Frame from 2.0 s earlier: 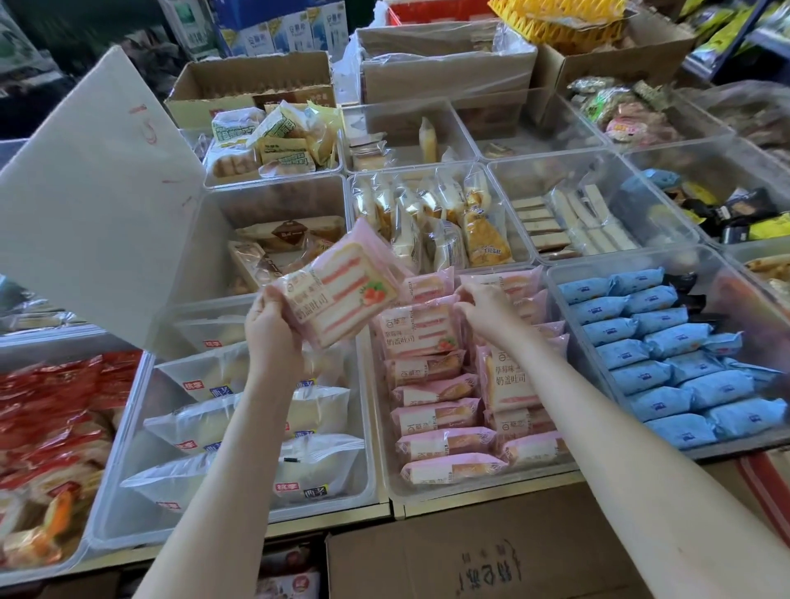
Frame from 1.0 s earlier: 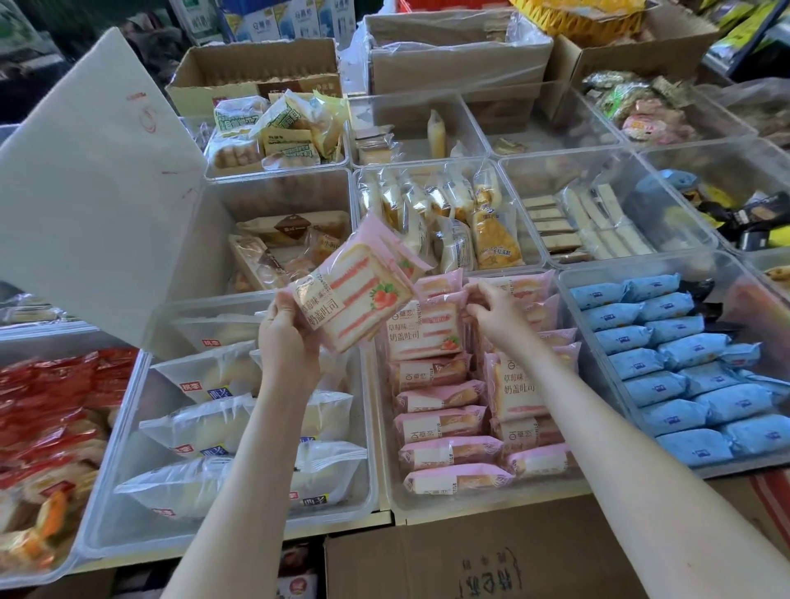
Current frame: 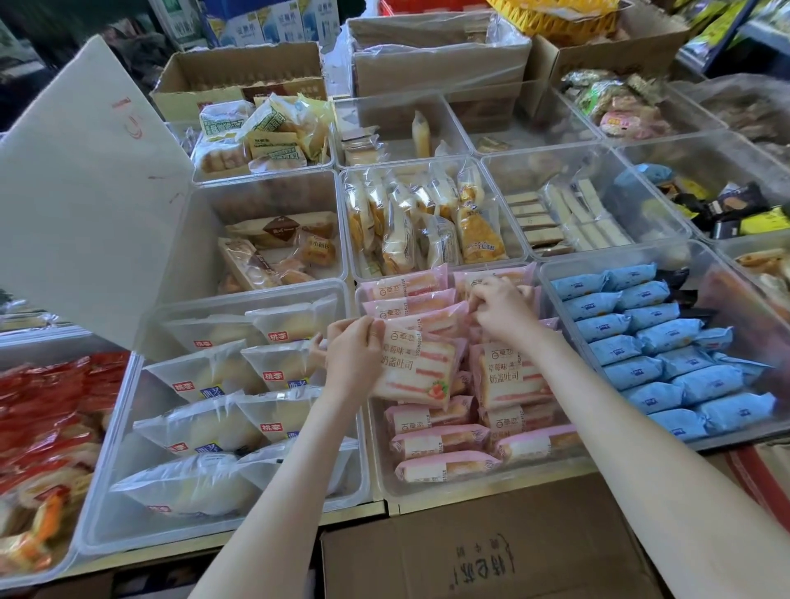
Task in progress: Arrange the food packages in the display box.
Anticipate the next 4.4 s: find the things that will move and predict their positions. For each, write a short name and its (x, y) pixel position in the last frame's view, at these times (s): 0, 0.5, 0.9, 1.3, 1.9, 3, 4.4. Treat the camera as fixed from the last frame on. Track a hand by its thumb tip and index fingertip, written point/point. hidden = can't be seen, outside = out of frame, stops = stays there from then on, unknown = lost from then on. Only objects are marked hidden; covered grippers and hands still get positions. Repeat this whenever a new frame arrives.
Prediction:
bunch of pink strawberry toast packages: (413, 364) (413, 348) (424, 356) (418, 359) (420, 355) (432, 360) (432, 360)
pink strawberry toast package: (515, 373) (515, 373) (515, 373) (515, 373) (515, 373) (515, 373) (548, 360)
left hand: (373, 317)/(384, 329) (360, 314)/(380, 321) (378, 356)/(383, 316) (396, 374)/(402, 309) (395, 380)/(401, 315) (463, 307)/(457, 311) (463, 319)/(468, 318)
right hand: (475, 314)/(468, 315) (428, 373)/(437, 310) (436, 369)/(452, 317) (430, 380)/(415, 311) (429, 379)/(421, 314) (541, 295)/(535, 282) (533, 396)/(520, 328)

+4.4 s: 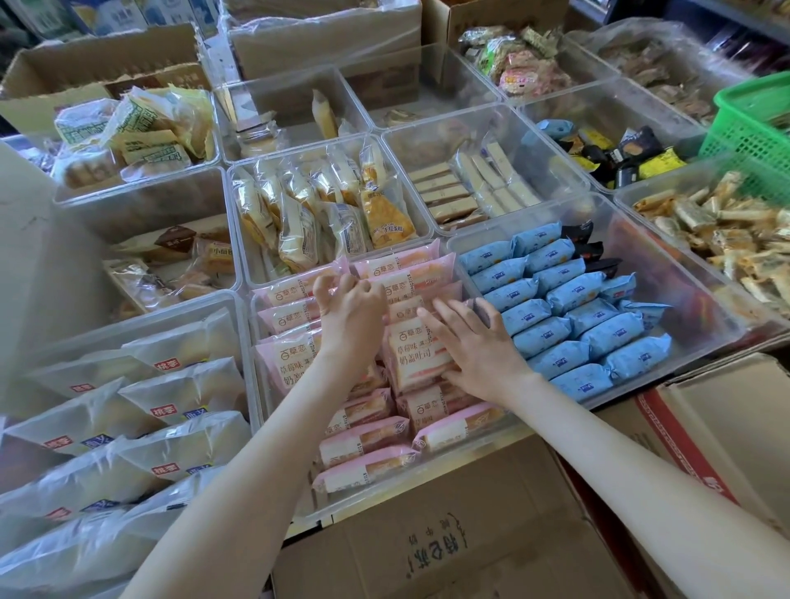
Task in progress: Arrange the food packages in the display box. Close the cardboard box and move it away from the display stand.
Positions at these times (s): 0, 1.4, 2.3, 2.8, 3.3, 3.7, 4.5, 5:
bunch of pink strawberry toast packages: (302, 362) (302, 362) (302, 362) (302, 362) (302, 362) (321, 361) stops
pink strawberry toast package: (422, 351) (421, 335) (421, 335) (421, 335) (421, 335) (418, 338) (436, 339) (436, 339)
cardboard box with red lettering: (716, 451) (716, 451) (716, 451) (716, 451) (716, 451) (716, 451) (716, 451) outside
left hand: (368, 310)/(374, 309) (400, 393)/(415, 401) (402, 410)/(418, 394) (434, 433)/(411, 382) (410, 408)/(409, 359) (342, 399)/(329, 321) (437, 407)/(414, 323) outside
right hand: (452, 376)/(428, 311) (457, 425)/(456, 412) (469, 397)/(454, 381) (476, 403)/(467, 368) (461, 386)/(444, 332) (457, 360)/(402, 304) (485, 372)/(465, 287) outside

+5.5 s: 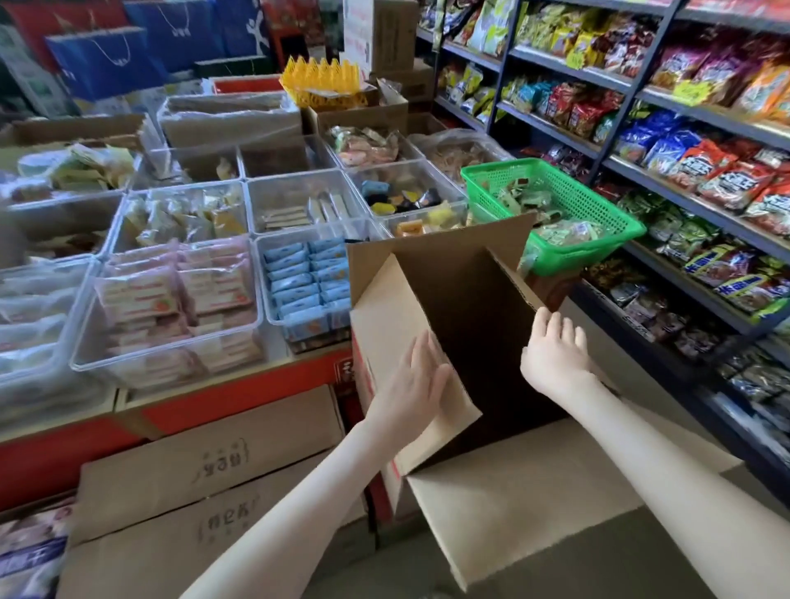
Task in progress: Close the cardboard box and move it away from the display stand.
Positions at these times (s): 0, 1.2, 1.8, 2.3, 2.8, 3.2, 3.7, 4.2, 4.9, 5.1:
cardboard box with red lettering: (475, 364) (520, 379) (526, 372) (511, 355) (482, 345) (485, 339) (481, 351) (475, 358) (479, 374) (465, 409)
left hand: (445, 361)/(427, 323) (606, 544)/(580, 428) (504, 415)/(500, 347) (506, 385)/(488, 343) (478, 366)/(449, 325) (464, 262)/(449, 209) (487, 346)/(472, 315) (435, 352)/(391, 327) (410, 370)/(362, 344) (384, 427)/(316, 399)
right hand: (530, 349)/(548, 306) (658, 408)/(605, 389) (628, 394)/(604, 380) (607, 385)/(598, 327) (580, 368)/(582, 303) (556, 365)/(534, 291) (554, 365)/(550, 290) (525, 343)/(525, 306) (531, 349)/(538, 300) (522, 363)/(522, 298)

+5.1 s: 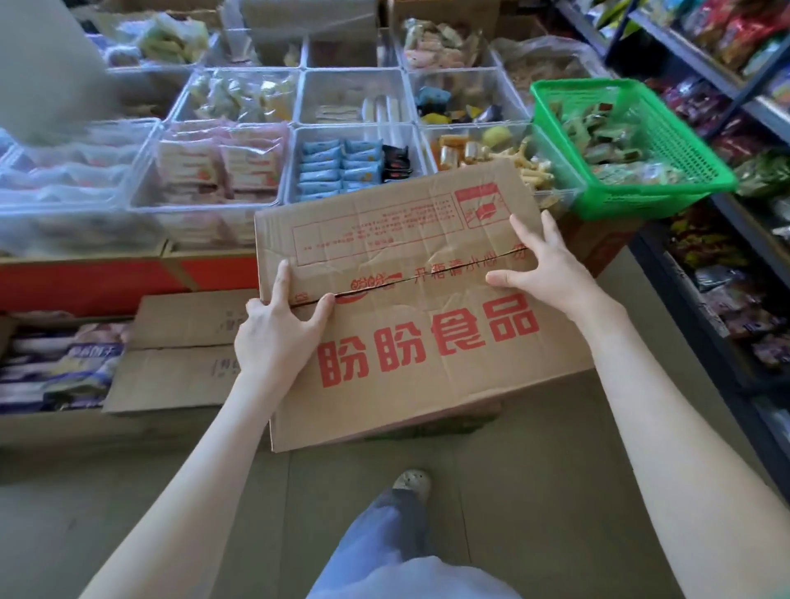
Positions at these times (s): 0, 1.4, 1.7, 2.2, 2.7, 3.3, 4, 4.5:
cardboard box with red lettering: (413, 300) outside outside outside outside outside outside outside
left hand: (329, 290)/(281, 254) outside outside outside outside outside outside outside
right hand: (487, 274)/(515, 212) outside outside outside outside outside outside outside

